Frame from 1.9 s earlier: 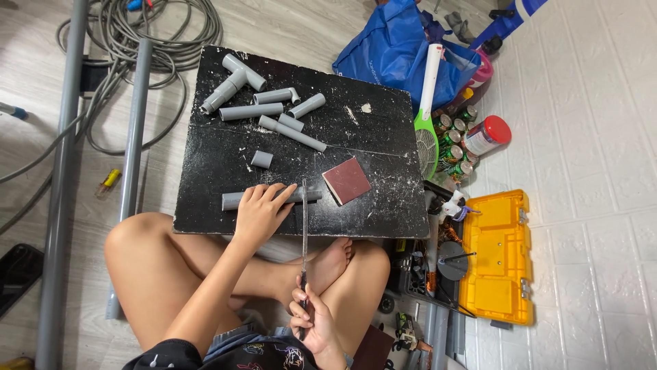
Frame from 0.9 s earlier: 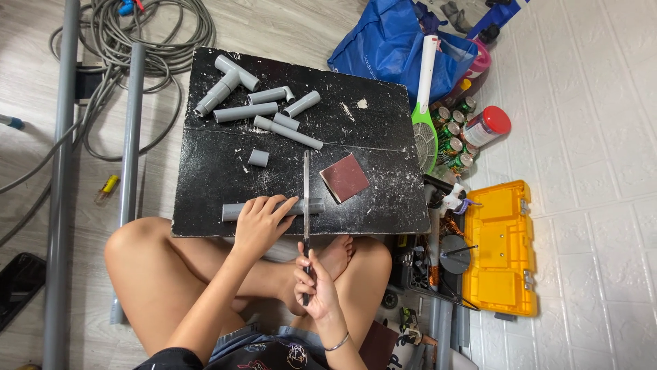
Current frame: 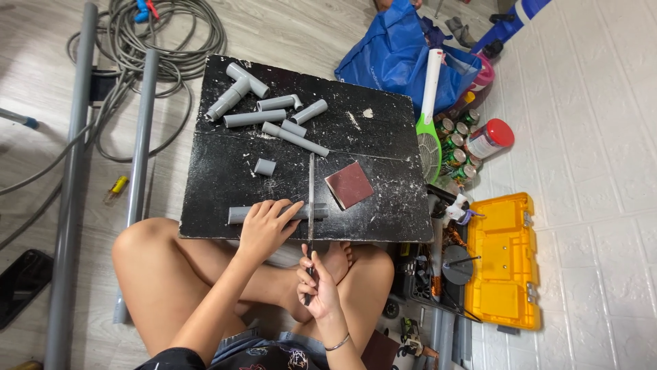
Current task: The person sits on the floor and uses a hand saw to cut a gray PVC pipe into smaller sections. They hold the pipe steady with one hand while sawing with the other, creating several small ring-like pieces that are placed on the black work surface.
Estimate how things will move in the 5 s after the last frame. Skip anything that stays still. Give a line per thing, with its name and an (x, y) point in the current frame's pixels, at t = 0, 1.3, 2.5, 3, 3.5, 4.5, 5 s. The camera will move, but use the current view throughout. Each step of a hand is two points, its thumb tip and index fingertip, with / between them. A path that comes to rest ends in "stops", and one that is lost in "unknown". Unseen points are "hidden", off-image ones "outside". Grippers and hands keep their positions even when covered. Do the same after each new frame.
small hand saw with black handle: (311, 228) (311, 243) (315, 260) (311, 235) (314, 222) (314, 229) (313, 220)
right hand: (316, 256)/(305, 247) (318, 274)/(305, 266) (324, 291)/(309, 282) (315, 262)/(305, 255) (322, 245)/(309, 239) (322, 256)/(308, 250) (319, 241)/(307, 234)

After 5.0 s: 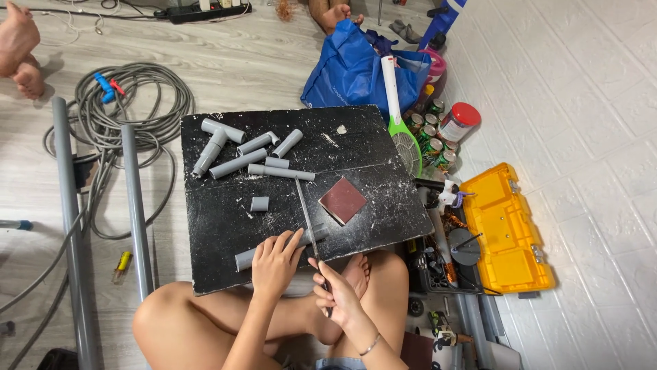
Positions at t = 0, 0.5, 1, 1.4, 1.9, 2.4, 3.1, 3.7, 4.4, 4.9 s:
small hand saw with black handle: (314, 246) (326, 280) (323, 270) (314, 248) (327, 281) (324, 251) (327, 257) (334, 268) (327, 258) (324, 248)
gray PVC pipe section: (280, 248) (282, 247) (283, 246) (284, 248) (283, 247) (284, 251) (289, 244) (295, 238) stops
left hand: (298, 246)/(297, 228) (300, 245)/(299, 228) (300, 244)/(299, 227) (299, 246)/(300, 229) (300, 245)/(299, 228) (300, 248)/(297, 230) (310, 240)/(304, 225) (316, 236)/(309, 221) stops
right hand: (325, 264)/(312, 261) (343, 307)/(327, 304) (337, 296)/(322, 293) (327, 271)/(314, 266) (343, 309)/(328, 304) (332, 278)/(330, 268) (334, 282)/(332, 276) (339, 295)/(342, 302) (331, 284)/(335, 282) (327, 270)/(330, 268)

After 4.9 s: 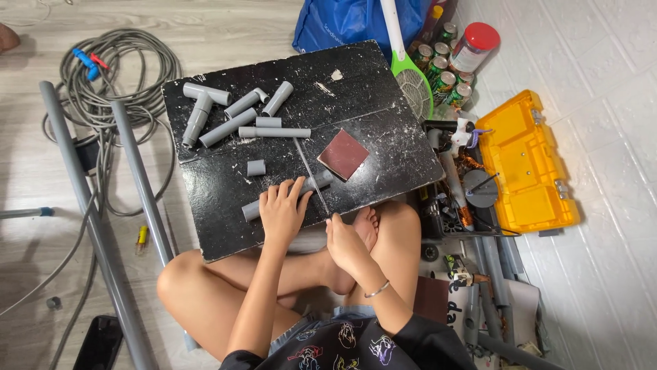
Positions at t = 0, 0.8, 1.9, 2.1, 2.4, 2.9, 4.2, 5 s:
small hand saw with black handle: (323, 203) (327, 223) (327, 225) (322, 214) (319, 212) (320, 213) (327, 229) (330, 240)
right hand: (327, 225)/(332, 223) (333, 249)/(337, 255) (332, 251)/(331, 255) (328, 238)/(330, 244) (324, 239)/(327, 243) (325, 235)/(326, 246) (338, 250)/(323, 250) (343, 260)/(328, 261)

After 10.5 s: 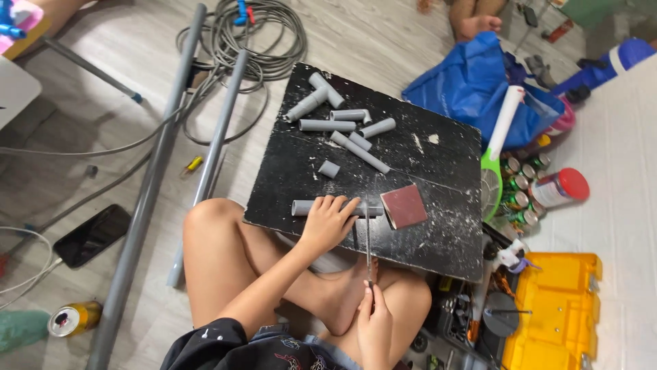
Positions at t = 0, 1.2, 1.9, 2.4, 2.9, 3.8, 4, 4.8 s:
small hand saw with black handle: (370, 269) (364, 272) (367, 248) (364, 272) (368, 240) (369, 264) (370, 239) (368, 275)
left hand: (354, 215)/(355, 196) (357, 219)/(359, 200) (357, 218)/(359, 201) (358, 218)/(360, 201) (358, 220)/(361, 203) (359, 221)/(363, 208) (359, 222)/(364, 209) (360, 221)/(364, 204)
right hand: (366, 295)/(364, 285) (358, 300)/(351, 293) (362, 272)/(359, 278) (358, 297)/(355, 301) (364, 263)/(363, 271) (366, 281)/(360, 292) (368, 255)/(363, 266) (364, 304)/(353, 299)

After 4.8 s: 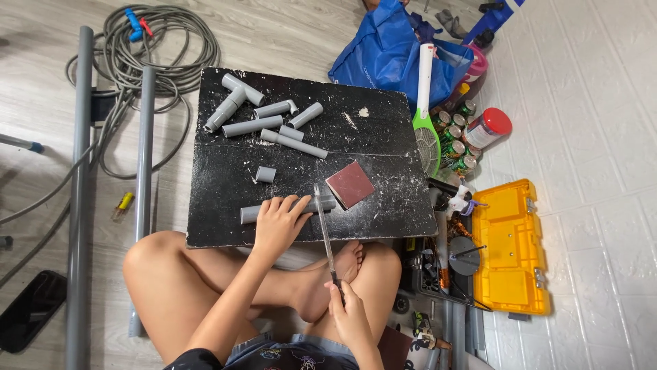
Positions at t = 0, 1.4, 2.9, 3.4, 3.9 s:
small hand saw with black handle: (331, 260) (322, 254) (322, 235) (319, 233) (322, 251)
right hand: (333, 289)/(322, 288) (328, 286)/(319, 273) (330, 260)/(315, 260) (325, 260)/(316, 257) (334, 279)/(322, 275)

